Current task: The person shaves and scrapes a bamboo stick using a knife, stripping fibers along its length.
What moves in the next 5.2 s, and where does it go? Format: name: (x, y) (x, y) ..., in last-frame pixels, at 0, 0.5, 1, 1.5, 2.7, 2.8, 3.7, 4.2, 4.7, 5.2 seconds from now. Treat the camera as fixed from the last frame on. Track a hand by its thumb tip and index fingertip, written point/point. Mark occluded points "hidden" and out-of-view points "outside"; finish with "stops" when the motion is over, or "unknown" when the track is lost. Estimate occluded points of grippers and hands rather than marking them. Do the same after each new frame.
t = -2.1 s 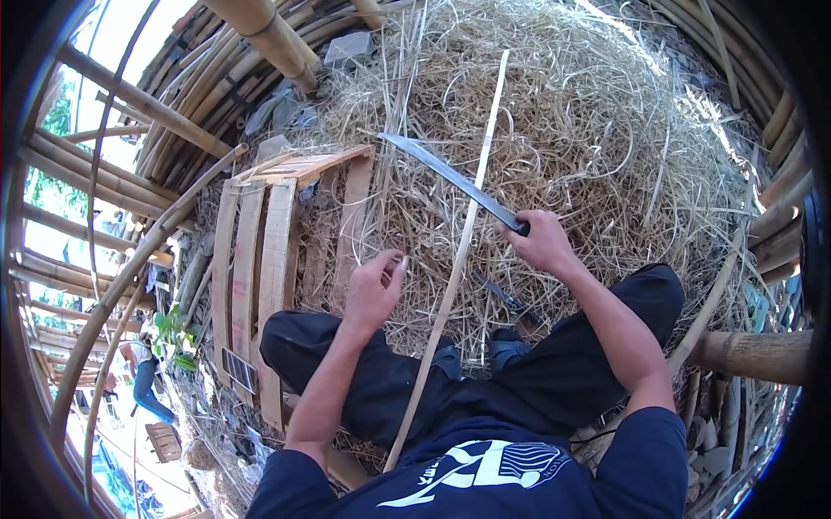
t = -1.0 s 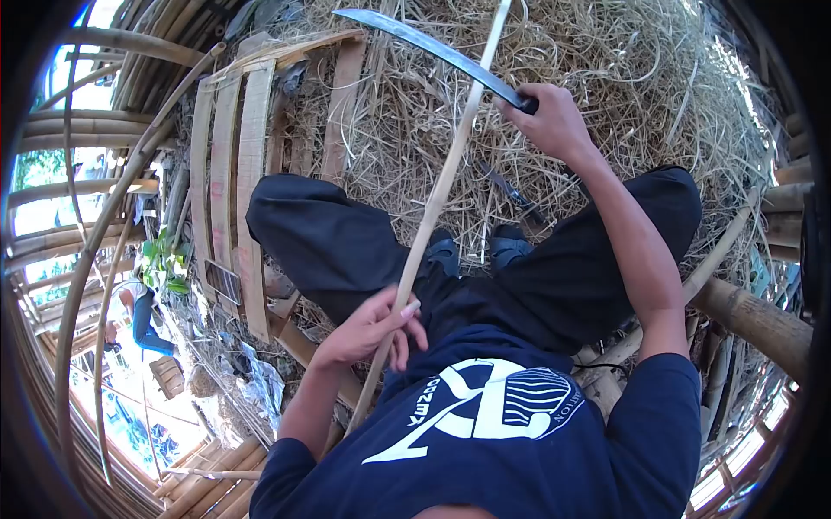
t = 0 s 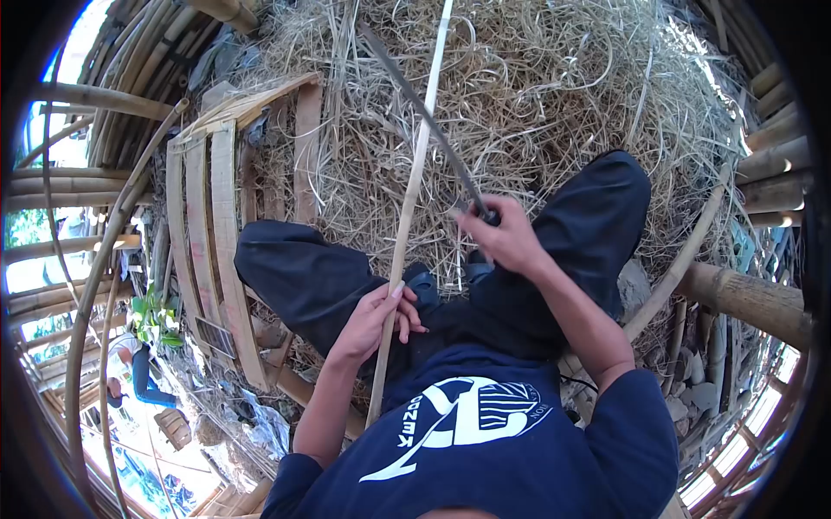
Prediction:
long thin bamboo stick: (409, 208) (411, 197) (403, 196) (386, 199) (361, 269) stops
long knife with black handle: (441, 140) (511, 6) (416, 145) (401, 170) (330, 65) (326, 59) (316, 60) (312, 60) (312, 60) (318, 67)
left hand: (396, 286)/(410, 298) (424, 230)/(427, 228) (416, 175)/(433, 177) (424, 192)/(433, 191) (309, 81)/(322, 67) (304, 82)/(318, 68) (297, 82)/(311, 62) (299, 84)/(309, 63) (298, 81)/(307, 62) (299, 84)/(313, 69)
right hand: (456, 216)/(471, 234) (511, 45)/(530, 66) (462, 167)/(478, 163) (438, 186)/(469, 190) (401, 287)/(378, 241) (402, 295)/(377, 251) (422, 304)/(386, 277) (429, 301)/(397, 279) (441, 295)/(410, 274) (453, 297)/(419, 274)

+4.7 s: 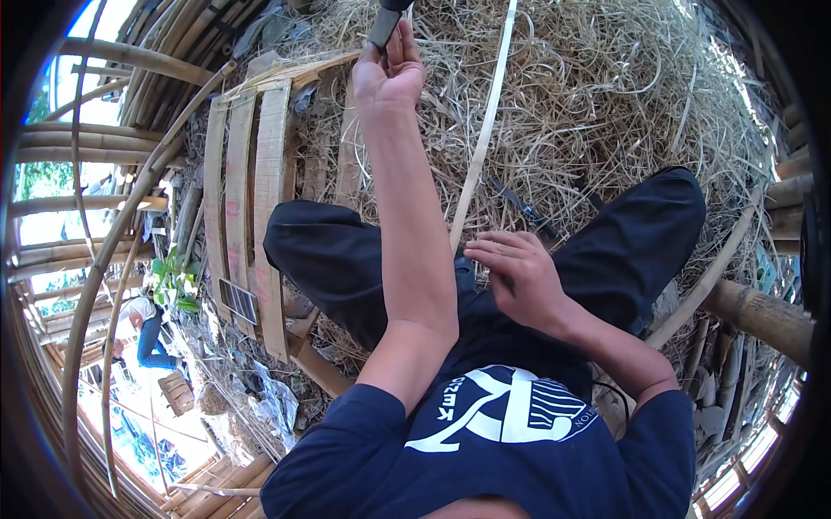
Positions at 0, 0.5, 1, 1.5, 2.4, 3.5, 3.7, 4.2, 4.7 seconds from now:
long knife with black handle: (384, 26) (388, 35) (396, 37) (404, 40) (438, 61) (459, 41) (470, 44) (528, 17) (609, 16)
left hand: (368, 44)/(379, 27) (368, 48)/(383, 35) (362, 51)/(382, 41) (373, 51)/(391, 41) (414, 47)/(434, 59) (517, 54)/(484, 20) (663, 247)/(686, 213) (592, 167)/(611, 135) (587, 169)/(585, 116)
right hand: (496, 272)/(469, 245) (509, 274)/(480, 244) (511, 275)/(485, 254) (519, 224)/(490, 176) (461, 203)/(422, 166) (507, 85)/(512, 83) (517, 73)/(522, 74) (517, 54)/(526, 60) (573, 8)/(589, 23)

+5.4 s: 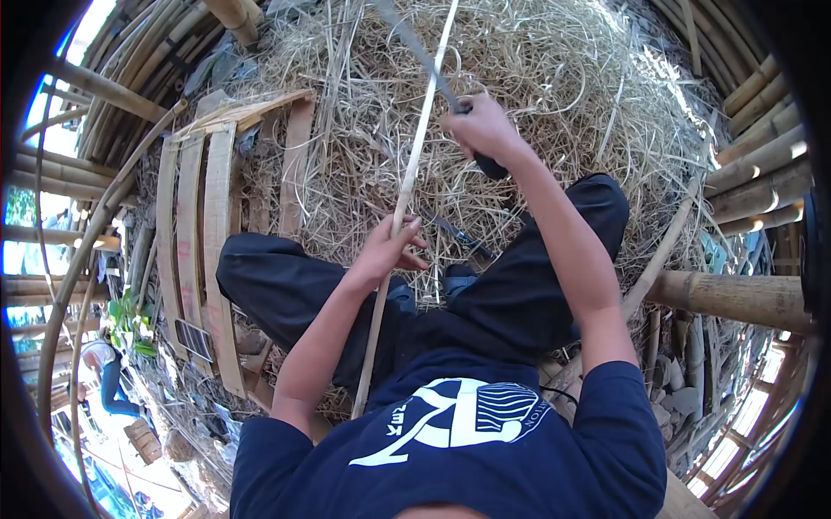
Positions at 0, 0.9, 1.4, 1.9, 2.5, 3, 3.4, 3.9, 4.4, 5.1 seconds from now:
long knife with black handle: (443, 86) (414, 165) (410, 158) (425, 149) (423, 149) (424, 154) (432, 153) (406, 189) (415, 166) (420, 155)
left hand: (415, 220)/(415, 222) (305, 115)/(298, 121) (312, 144)/(311, 146) (300, 205)/(325, 217) (481, 370)/(494, 364) (478, 421)/(440, 417) (406, 194)/(399, 200) (411, 200)/(409, 209) (399, 198)/(405, 191) (397, 209)/(394, 192)
right hand: (447, 124)/(452, 129) (459, 181)/(461, 175) (455, 182)/(459, 175) (460, 177)/(465, 169) (457, 178)/(461, 165) (459, 178)/(463, 170) (462, 179)/(479, 176) (462, 207)/(463, 199) (467, 191)/(468, 187) (472, 181)/(473, 176)

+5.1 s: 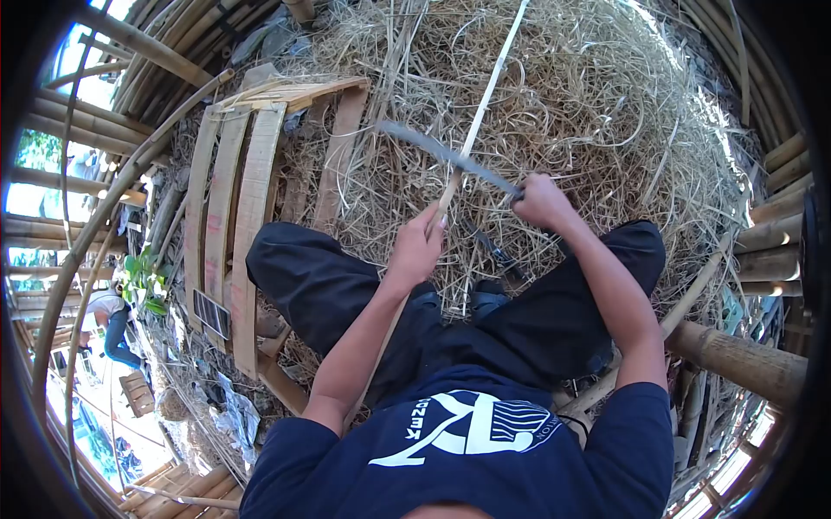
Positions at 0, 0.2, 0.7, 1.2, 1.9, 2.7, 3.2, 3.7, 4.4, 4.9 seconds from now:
long thin bamboo stick: (443, 208) (440, 215) (438, 208) (433, 221) (444, 220) (427, 230) (434, 212) (432, 206) (429, 214) (425, 219)
long knife with black handle: (474, 169) (452, 203) (452, 193) (462, 193) (482, 155) (540, 115) (518, 111) (455, 172) (444, 198) (447, 198)
left hand: (445, 222)/(444, 203) (438, 223)/(439, 207) (430, 234)/(424, 212) (413, 263)/(412, 240) (418, 280)/(413, 256) (392, 318)/(394, 294) (414, 269)/(421, 277) (429, 232)/(429, 210) (425, 241)/(425, 212) (408, 259)/(408, 229)
right hand: (522, 205)/(523, 199) (509, 219)/(509, 211) (511, 206)/(512, 201) (518, 204)/(523, 200) (530, 193)/(532, 190) (550, 160)/(563, 165) (501, 153)/(489, 174) (502, 204)/(509, 202) (505, 213)/(506, 206) (507, 219)/(508, 211)

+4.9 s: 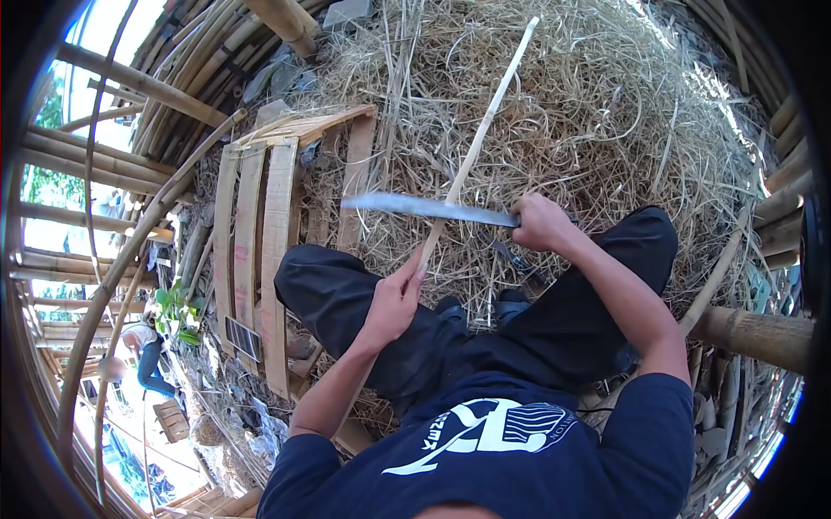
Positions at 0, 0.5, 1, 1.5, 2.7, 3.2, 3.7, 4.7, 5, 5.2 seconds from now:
long thin bamboo stick: (435, 234) (431, 247) (437, 244) (447, 265) (456, 273) (457, 272) (457, 272) (454, 278) stops
long knife with black handle: (457, 211) (483, 170) (503, 149) (546, 131) (519, 141) (518, 141) (518, 141) (512, 143) stops
black smartphone: (241, 339) (241, 339) (241, 339) (241, 339) (246, 338) (247, 339) (248, 339) (241, 334) (207, 316) (196, 311)
left hand: (422, 272)/(421, 245) (412, 292)/(412, 265) (411, 301)/(412, 270) (422, 311)/(423, 284) (236, 315)/(219, 336) (239, 319)/(224, 332) (239, 319)/(217, 336) (255, 333)/(219, 341) (235, 319)/(191, 333) (228, 312)/(180, 328)
right hand: (517, 225)/(518, 218) (528, 205)/(534, 205) (543, 190)/(550, 187) (536, 148)/(532, 171) (497, 177)/(506, 187) (498, 180)/(505, 189) (498, 181)/(505, 189) (495, 182)/(504, 191) stops

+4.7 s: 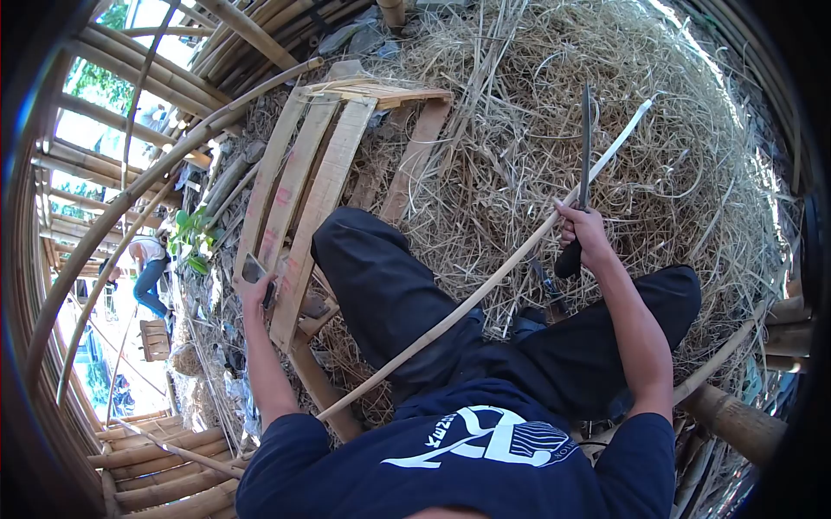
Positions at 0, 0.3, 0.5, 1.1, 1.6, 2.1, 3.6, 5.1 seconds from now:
long thin bamboo stick: (493, 282) (488, 286) (489, 284) (497, 276) (500, 270) (498, 271) (493, 197) (463, 222)
long knife with black handle: (584, 171) (584, 174) (584, 174) (584, 176) (581, 173) (581, 171) (508, 123) (506, 198)
black smartphone: (257, 276) (229, 249) (221, 241) (243, 270) (248, 282) (251, 268) (259, 265) (259, 265)
left hand: (271, 279)/(231, 277) (257, 260)/(207, 261) (252, 251)/(198, 253) (229, 249)/(236, 253) (231, 256)/(240, 263) (253, 250)/(254, 267) (505, 185)/(505, 172) (450, 237)/(465, 224)
right hand: (558, 203)/(564, 213) (556, 203)/(563, 214) (555, 204)/(561, 214) (556, 205)/(564, 214) (553, 203)/(559, 214) (552, 200)/(559, 212) (510, 165)/(515, 184) (553, 227)/(559, 221)

